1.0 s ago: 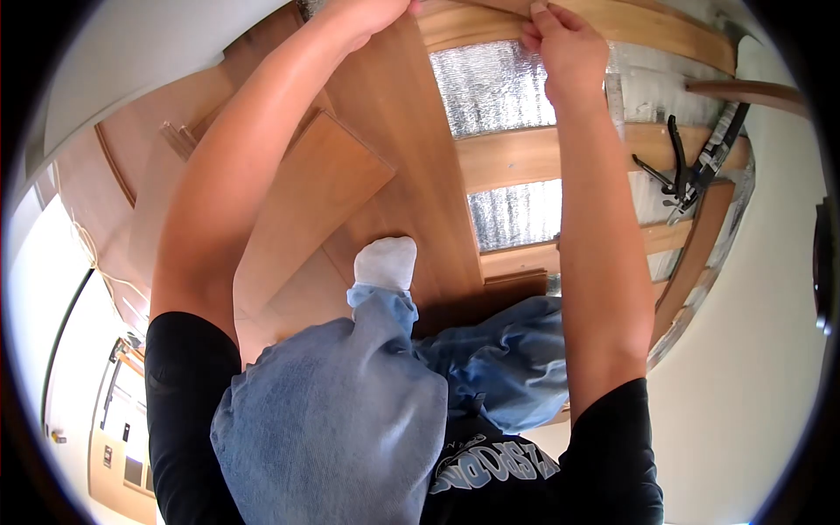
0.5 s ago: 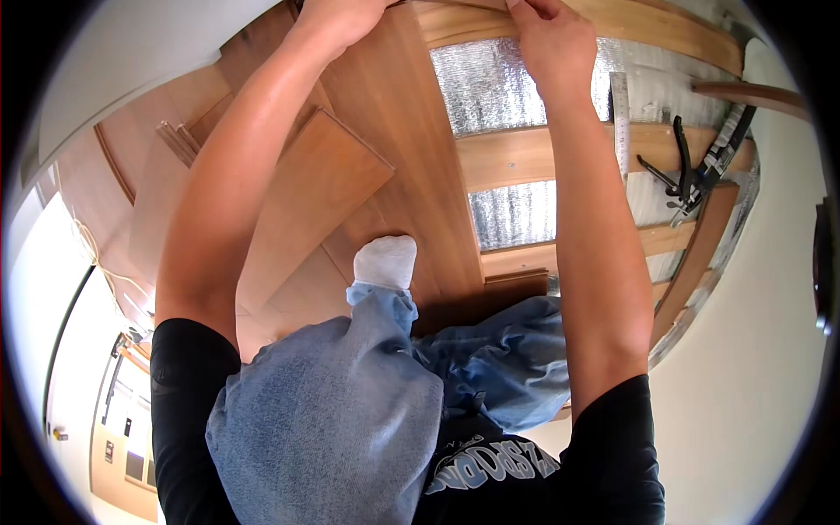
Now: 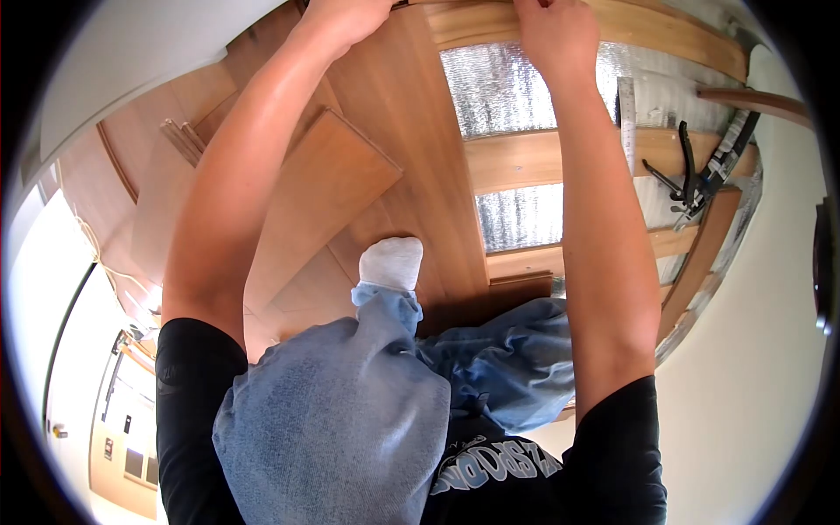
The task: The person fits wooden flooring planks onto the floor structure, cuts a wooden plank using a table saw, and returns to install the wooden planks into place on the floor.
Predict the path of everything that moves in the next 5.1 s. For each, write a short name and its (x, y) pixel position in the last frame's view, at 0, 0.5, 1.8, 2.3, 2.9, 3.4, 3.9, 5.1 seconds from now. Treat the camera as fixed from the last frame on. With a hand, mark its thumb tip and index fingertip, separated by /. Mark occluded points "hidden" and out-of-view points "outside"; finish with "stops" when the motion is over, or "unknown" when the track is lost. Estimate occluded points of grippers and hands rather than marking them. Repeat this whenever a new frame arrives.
short wooden flooring piece: (453, 1) (380, 6) (353, 18) outside stops
long brown wooden flooring plank: (318, 197) (318, 197) (318, 197) (318, 197) (318, 197) (318, 197) (318, 197) (451, 260)
left hand: outside (356, 42)/(348, 7) (240, 94)/(240, 38) (193, 524)/outside unknown
right hand: outside outside (398, 37)/(426, 1) (450, 238)/(457, 211) (449, 231)/(457, 202) (448, 230)/(456, 200) (449, 232)/(455, 204) (568, 338)/(578, 324)

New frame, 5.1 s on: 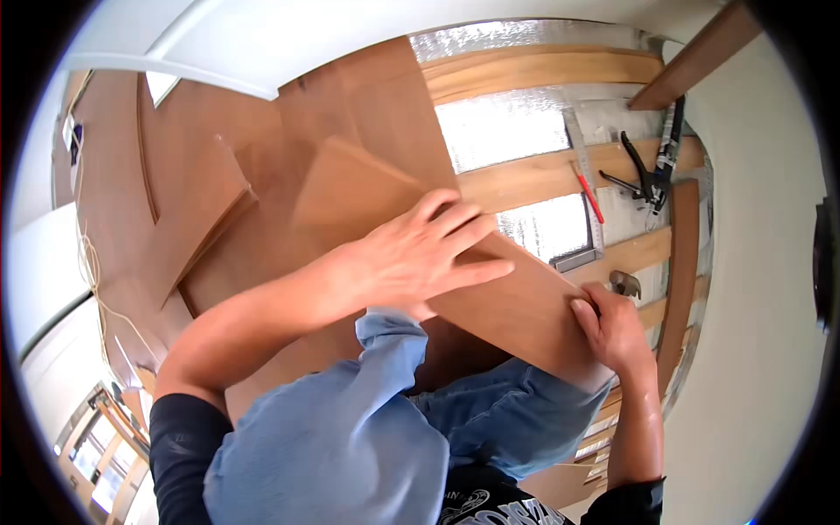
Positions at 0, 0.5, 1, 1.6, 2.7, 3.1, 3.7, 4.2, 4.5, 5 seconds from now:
long brown wooden flooring plank: (453, 262) (535, 171) (539, 181) (558, 189) (556, 189) (564, 185) (565, 176) (558, 182) (551, 181) (549, 179)
left hand: (435, 308)/(508, 258) (500, 151)/(578, 168) (510, 127)/(572, 146) (522, 120)/(589, 148) (521, 119)/(583, 148) (525, 119)/(590, 146) (541, 123)/(593, 147) (523, 132)/(590, 149) (510, 131)/(583, 144) (506, 130)/(577, 138)
right hand: (573, 302)/(579, 294) (587, 237)/(584, 246) (586, 256)/(591, 246) (592, 280)/(597, 277) (595, 274)/(595, 276) (601, 269)/(605, 269) (598, 271)/(604, 268) (589, 275)/(596, 271) (586, 274)/(595, 270) (585, 274)/(591, 276)

